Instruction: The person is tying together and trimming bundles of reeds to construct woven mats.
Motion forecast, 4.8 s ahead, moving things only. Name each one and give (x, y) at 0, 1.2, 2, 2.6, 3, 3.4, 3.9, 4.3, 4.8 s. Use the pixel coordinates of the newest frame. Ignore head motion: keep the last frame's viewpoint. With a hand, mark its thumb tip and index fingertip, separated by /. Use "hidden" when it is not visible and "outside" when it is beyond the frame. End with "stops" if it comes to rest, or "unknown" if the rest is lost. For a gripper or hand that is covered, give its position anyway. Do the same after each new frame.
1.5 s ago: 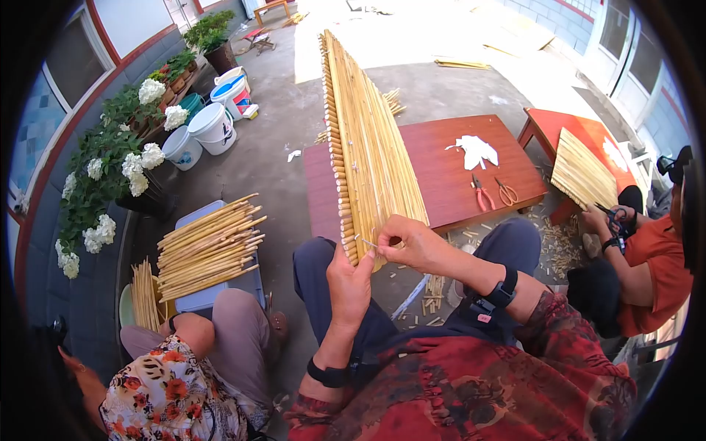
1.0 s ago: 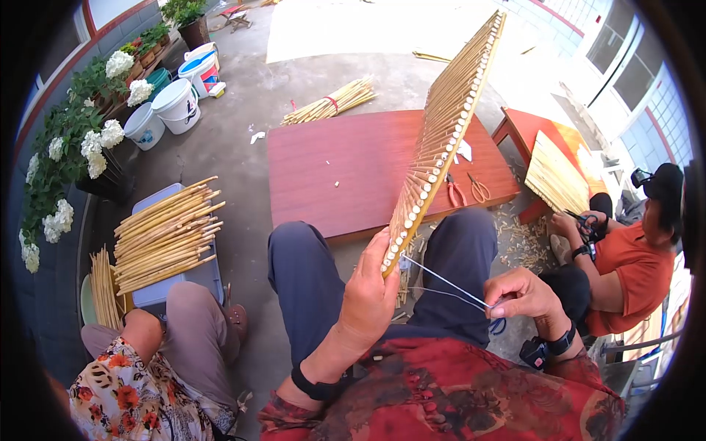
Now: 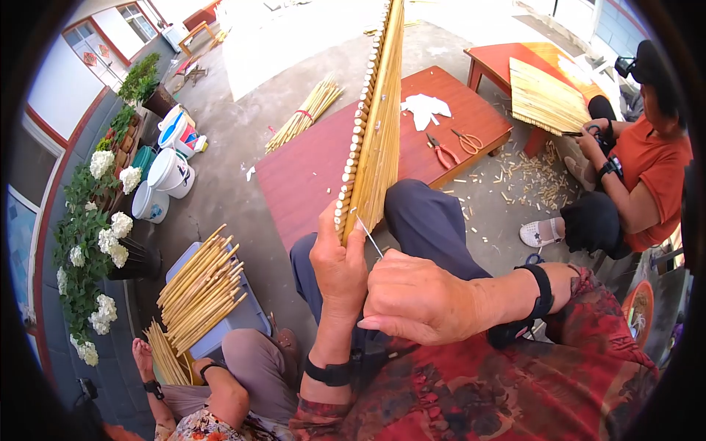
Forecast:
woven reed mat: (375, 127) (293, 165) (301, 196) (315, 181) (309, 178) stops
needle with white thread: (373, 243) (531, 238) (542, 180) (297, 263) (288, 257) (289, 256) (291, 249) stops
left hand: (355, 220)/(339, 197) (258, 226)/(251, 213) (266, 268)/(258, 252) (294, 271)/(284, 254) (294, 268)/(282, 250) (295, 269)/(283, 251) (296, 263)/(282, 242) stops
right hand: (369, 326)/(380, 314) (542, 242)/(540, 244) (564, 172)/(556, 168) (315, 267)/(305, 257) (309, 257)/(299, 252) (313, 256)/(303, 252) (312, 242)/(301, 244) stops

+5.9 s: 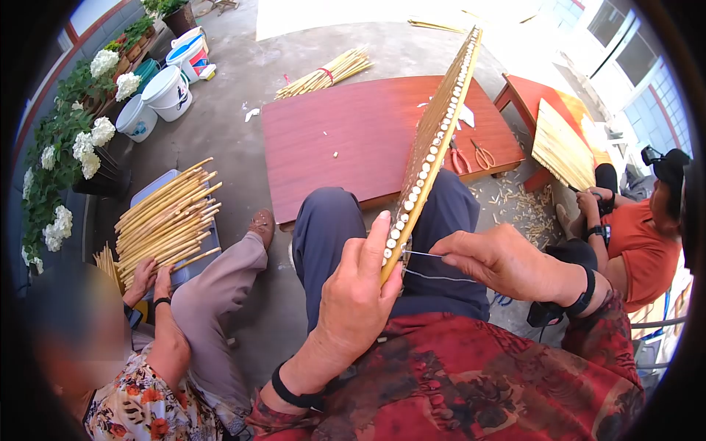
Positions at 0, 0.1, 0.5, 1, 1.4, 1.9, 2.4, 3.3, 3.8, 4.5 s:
woven reed mat: (434, 149) (430, 147) (427, 149) (427, 147) (424, 145) (413, 142) (409, 142) (482, 173) (464, 166) (400, 147)
needle with white thread: (421, 254) (419, 253) (411, 261) (394, 264) (387, 262) (380, 258) (373, 255) (474, 265) hidden hidden
left hand: (394, 266)/(384, 213) (395, 270)/(385, 219) (386, 276)/(375, 233) (373, 274)/(357, 236) (366, 272)/(350, 237) (359, 268)/(341, 232) (356, 267)/(340, 230) (457, 270)/(473, 240) (424, 293)/(442, 270) (372, 236)/(383, 235)
right hand: (454, 266)/(445, 254) (453, 267)/(445, 255) (443, 271)/(433, 257) (437, 279)/(426, 264) (425, 280)/(419, 265) (415, 276)/(410, 261) (407, 269)/(405, 258) (520, 183)/(480, 202) (506, 196)/(483, 185) (429, 181)/(413, 171)

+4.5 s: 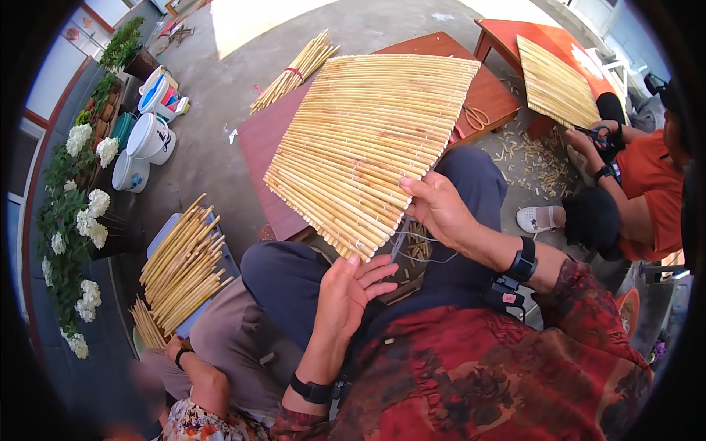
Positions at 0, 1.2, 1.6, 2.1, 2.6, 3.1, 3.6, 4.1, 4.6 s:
woven reed mat: (364, 149) (359, 143) (356, 144) (352, 142) (349, 142) (351, 141) (342, 136) (346, 122) (342, 140)
left hand: (354, 252)/(371, 243) (352, 226)/(352, 219) (353, 226)/(352, 219) (350, 225)/(352, 220) (346, 226)/(349, 222) (343, 224)/(347, 221) (340, 217)/(344, 214) (344, 197)/(344, 192) (357, 224)/(359, 222)
right hand: (402, 179)/(387, 168) (363, 204)/(360, 230) (361, 207)/(355, 223) (359, 210)/(351, 219) (356, 211)/(346, 217) (353, 208)/(342, 211) (350, 200)/(340, 204) (403, 184)/(408, 177) (458, 131)/(459, 129)

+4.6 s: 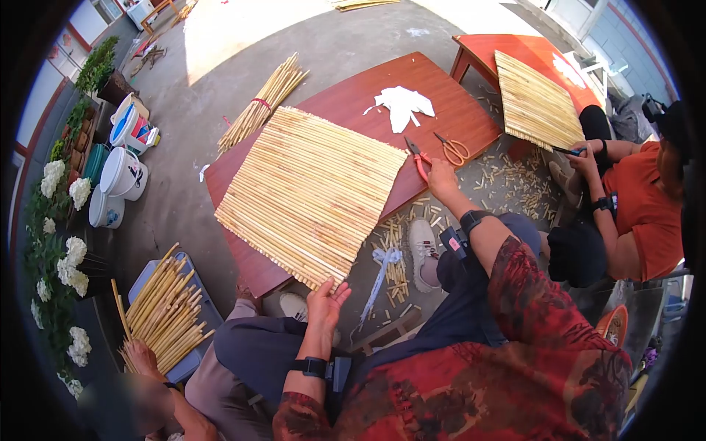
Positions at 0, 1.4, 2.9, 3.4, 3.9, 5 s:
red-handled pliers: (419, 159) (405, 175) (369, 226) (368, 226) (367, 226) (364, 266)
left hand: (330, 276)/(333, 272) (323, 291)/(321, 288) (330, 270)/(333, 268) (322, 269)/(329, 268) (325, 270)/(331, 267) (381, 293)/(382, 273)
right hand: (437, 167)/(437, 163) (427, 179)/(419, 185) (384, 217)/(387, 222) (384, 217)/(385, 220) (381, 220)/(382, 222) (378, 257)/(384, 262)

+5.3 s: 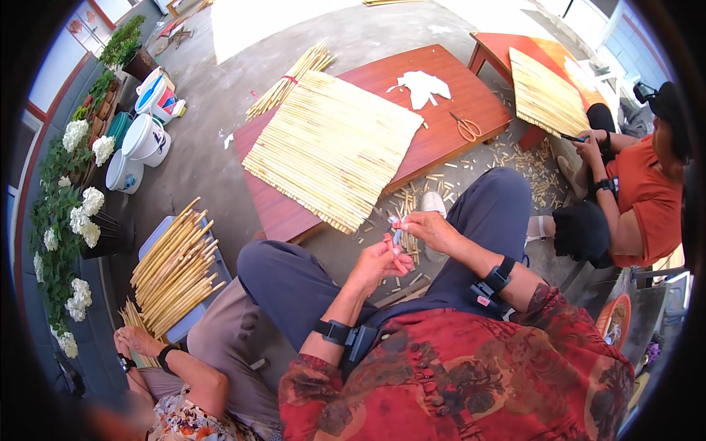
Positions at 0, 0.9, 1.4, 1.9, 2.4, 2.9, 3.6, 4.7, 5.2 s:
red-handled pliers: (397, 229) (376, 226) (376, 222) (376, 221) (376, 220) (379, 218) (376, 218) (365, 221) (368, 181)
left hand: (399, 250)/(403, 252) (387, 238)/(392, 239) (385, 235)/(391, 235) (385, 237)/(393, 234) (379, 233)/(384, 227) (381, 231)/(384, 224) (352, 230)/(352, 229) (351, 221)/(352, 214) (349, 226)/(346, 224)
right hand: (401, 226)/(402, 229) (384, 226)/(391, 228) (383, 224)/(389, 222) (386, 238)/(383, 218) (395, 236)/(387, 215) (392, 229)/(387, 211) (387, 232)/(387, 218) (383, 235)/(383, 218) (384, 202)/(389, 185)

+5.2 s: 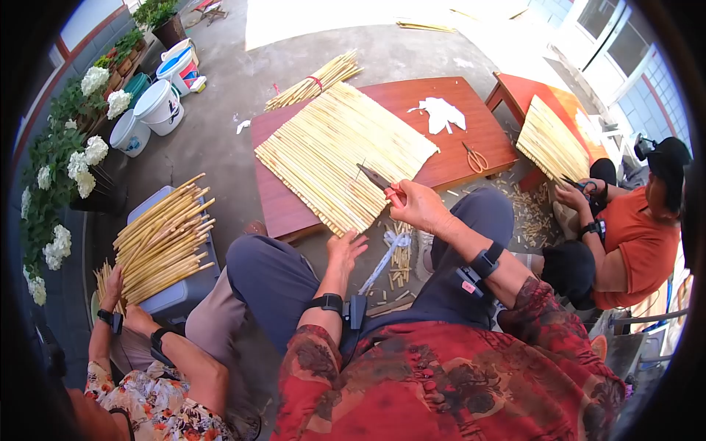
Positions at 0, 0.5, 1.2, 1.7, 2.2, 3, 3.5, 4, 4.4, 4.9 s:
woven reed mat: (342, 154) (344, 154) (344, 154) (344, 154) (344, 154) (341, 153) (342, 157) (334, 166) (334, 169) (329, 156)
red-handled pliers: (386, 186) (399, 202) (443, 159) (445, 167) stops
needle with white thread: (359, 170) (366, 189) (332, 197) (348, 192) (359, 182) (325, 179) (405, 71) (349, 205) (346, 228) (352, 212)
left hand: (351, 231)/(347, 229) (355, 222)/(340, 205) (329, 191)/(334, 194) (348, 197)/(354, 202) (358, 194)/(365, 199) (350, 227)/(346, 229) (353, 229)/(350, 223) (341, 239)/(338, 231) (337, 242)/(333, 233) (319, 213)/(332, 212)
right hand: (395, 210)/(401, 196) (401, 224)/(404, 214) (433, 168)/(440, 177) (434, 176)/(448, 174) (369, 179)/(367, 187) (329, 166)/(323, 180) (400, 14)/(383, 20) (354, 213)/(356, 211) (349, 233)/(349, 227) (358, 233)/(341, 201)

